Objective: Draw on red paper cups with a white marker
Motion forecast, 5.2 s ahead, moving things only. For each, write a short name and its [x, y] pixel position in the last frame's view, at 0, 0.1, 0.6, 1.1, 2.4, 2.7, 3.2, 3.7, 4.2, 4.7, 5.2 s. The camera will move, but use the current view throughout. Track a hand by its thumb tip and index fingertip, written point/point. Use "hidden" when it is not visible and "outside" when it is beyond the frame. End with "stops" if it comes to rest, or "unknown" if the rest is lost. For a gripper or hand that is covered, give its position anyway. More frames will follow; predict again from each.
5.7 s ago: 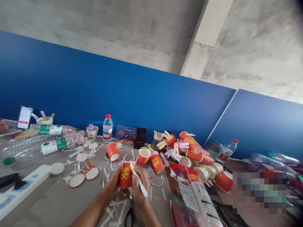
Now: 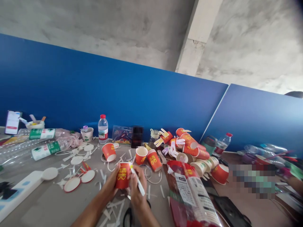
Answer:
white marker with yellow tip: hidden [141, 176] [137, 174] [135, 175] [145, 180] [144, 180] [145, 181] [145, 180] [148, 179] stops

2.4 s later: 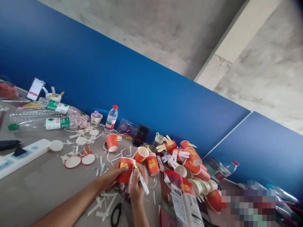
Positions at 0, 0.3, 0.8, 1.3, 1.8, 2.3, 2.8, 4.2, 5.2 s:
left hand: [133, 168]/[131, 162] [131, 169]/[131, 162] [132, 169]/[132, 163] [132, 169]/[132, 163] [132, 169]/[131, 163] [132, 168]/[132, 163] [132, 168]/[132, 162] [134, 169]/[131, 163] [133, 167]/[131, 153]

